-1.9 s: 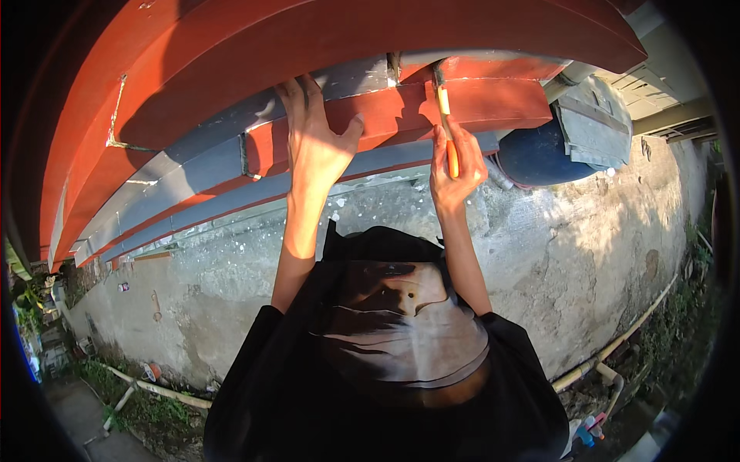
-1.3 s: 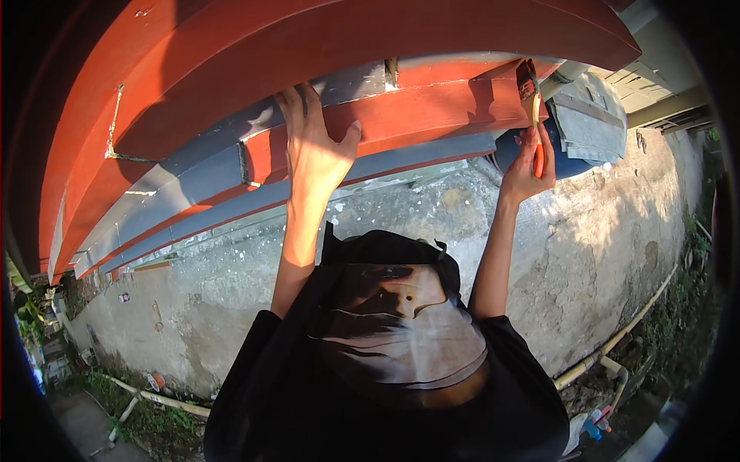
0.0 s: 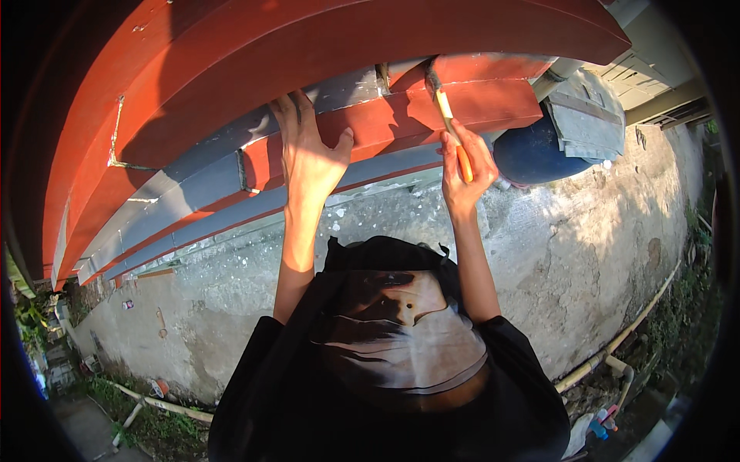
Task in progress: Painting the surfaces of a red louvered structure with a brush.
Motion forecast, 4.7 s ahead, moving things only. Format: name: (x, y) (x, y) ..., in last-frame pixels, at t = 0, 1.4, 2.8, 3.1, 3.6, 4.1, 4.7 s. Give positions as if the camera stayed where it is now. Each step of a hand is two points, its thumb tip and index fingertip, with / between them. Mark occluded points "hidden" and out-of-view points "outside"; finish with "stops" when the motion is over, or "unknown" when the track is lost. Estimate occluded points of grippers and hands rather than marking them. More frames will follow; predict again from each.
paintbrush with orange-tipped wooden handle: (447, 113) (530, 114) (470, 100) (439, 118) (524, 107) (540, 102) (539, 101)
right hand: (446, 136)/(453, 121) (545, 128)/(539, 121) (465, 101)/(471, 95) (460, 122)/(447, 114) (541, 106)/(533, 104) (537, 111)/(541, 104) (541, 114)/(543, 104)

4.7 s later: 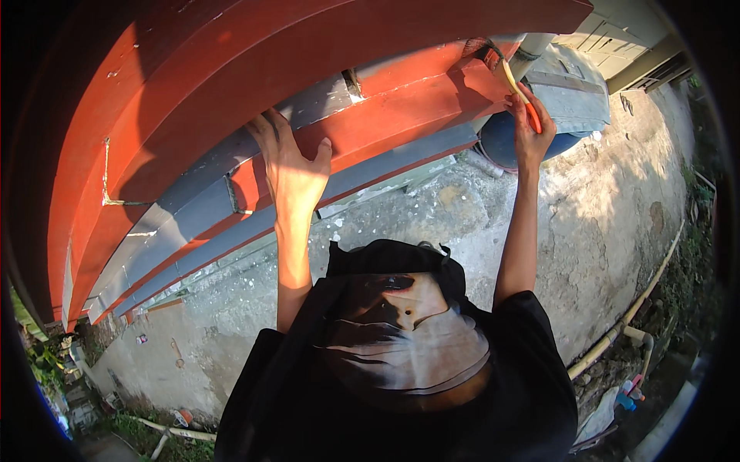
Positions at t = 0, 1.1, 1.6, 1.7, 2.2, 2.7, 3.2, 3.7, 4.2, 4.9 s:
paintbrush with orange-tipped wooden handle: (512, 83) (493, 91) (470, 96) (505, 92) (487, 83) (513, 91) (512, 84) (492, 93) (527, 86) (518, 84)
right hand: (516, 96)/(517, 85) (483, 113)/(497, 99) (470, 115)/(482, 99) (501, 111)/(511, 99) (481, 101)/(491, 85) (507, 109)/(518, 95) (508, 100)/(515, 85) (489, 116)/(500, 99) (509, 101)/(520, 87) (519, 97)/(523, 87)

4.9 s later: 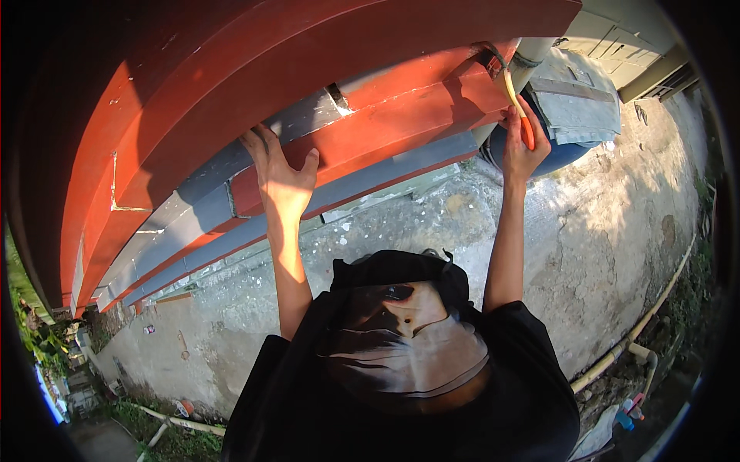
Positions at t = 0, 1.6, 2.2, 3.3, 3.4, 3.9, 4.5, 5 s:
paintbrush with orange-tipped wooden handle: (511, 92) (459, 110) (394, 132) (386, 124) (359, 138) (378, 134) (444, 114) (365, 137)
right hand: (511, 106)/(517, 96) (457, 136)/(467, 117) (401, 159)/(407, 140) (379, 150)/(388, 132) (363, 161)/(370, 142) (383, 164)/(385, 142) (431, 140)/(447, 123) (371, 162)/(379, 142)

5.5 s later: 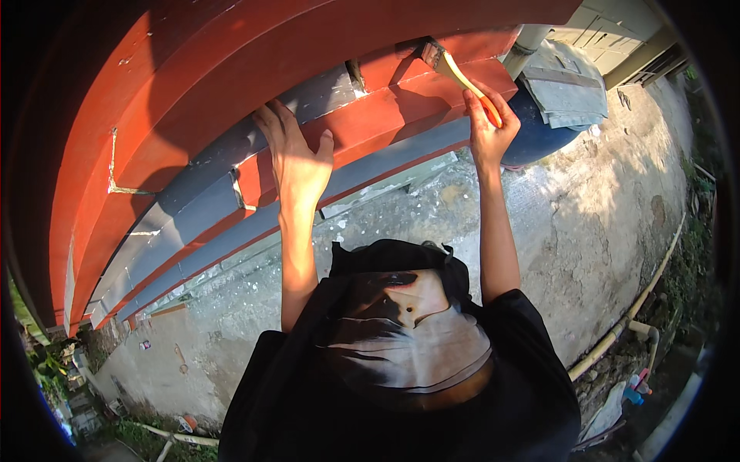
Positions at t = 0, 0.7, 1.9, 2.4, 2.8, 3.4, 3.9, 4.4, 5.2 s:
paintbrush with orange-tipped wooden handle: (461, 77) (420, 101) (447, 91) (495, 88) (377, 155) (299, 243) (279, 269) (202, 304) (173, 326)
left hand: (326, 132)/(275, 99) (325, 132)/(276, 99) (317, 136)/(270, 105) (313, 143)/(276, 112) (270, 195)/(254, 188) (337, 376)/(345, 376) (334, 372)/(340, 371) (271, 376)/(278, 375) (210, 388)/(215, 390)
right hand: (465, 94)/(469, 84) (433, 123)/(442, 107) (454, 111)/(463, 96) (493, 109)/(500, 101) (392, 184)/(395, 167) (377, 254)/(378, 248) (274, 271)/(276, 264) (202, 306)/(202, 302) (169, 320)/(171, 316)

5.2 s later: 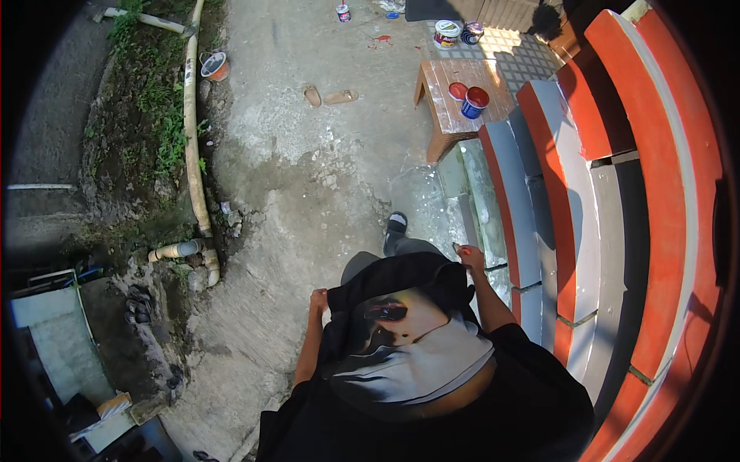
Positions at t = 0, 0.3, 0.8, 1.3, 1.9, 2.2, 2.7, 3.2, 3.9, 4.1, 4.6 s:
paintbrush with orange-tipped wooden handle: (458, 248) (451, 175) (453, 117) (464, 106) (460, 107) (463, 104) stops
left hand: (349, 288)/(346, 296) (330, 262)/(328, 270) (332, 116)/(330, 115) (433, 103)/(442, 91) (458, 116)/(469, 99) stops
right hand: (472, 256)/(475, 254) (447, 175)/(451, 175) (450, 124)/(457, 122) (452, 111)/(464, 106) (446, 109)/(459, 106) (452, 105)/(463, 104) (451, 105)/(464, 104) (458, 103)/(466, 105) (464, 111)/(461, 114) (463, 112)/(461, 115) (458, 106)/(467, 109)

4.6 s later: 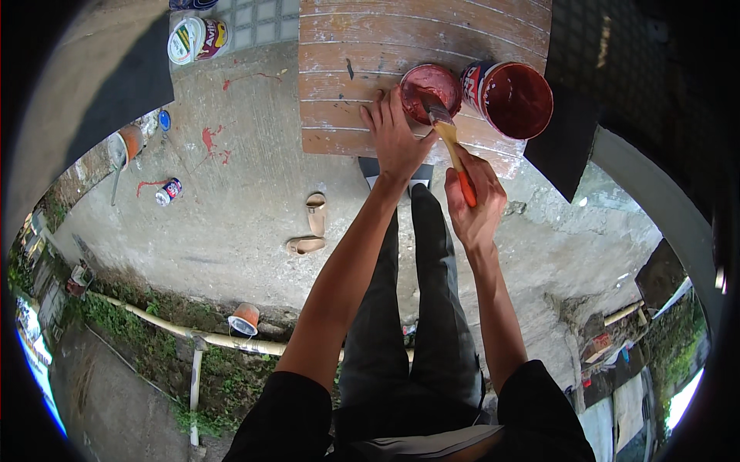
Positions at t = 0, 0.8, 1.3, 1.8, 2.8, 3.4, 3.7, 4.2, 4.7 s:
paintbrush with orange-tipped wooden handle: (447, 136) (439, 136) (524, 212) (516, 322) (540, 352) (603, 332) (621, 327) (643, 310) (690, 291)
left hand: (439, 128)/(396, 86) (437, 128)/(394, 87) (375, 213)/(353, 181) (395, 246)/(374, 234) (613, 273)/(611, 264) (636, 273)/(631, 269) (649, 261)/(647, 259) (696, 269)/(694, 266) (707, 276)/(708, 273)
right hand: (456, 171)/(465, 145) (457, 158)/(452, 131) (560, 249)/(542, 229) (515, 331)/(513, 330) (530, 361)/(532, 355) (596, 341)/(596, 337) (616, 335)/(617, 330) (639, 318)/(639, 314) (685, 299)/(686, 296)

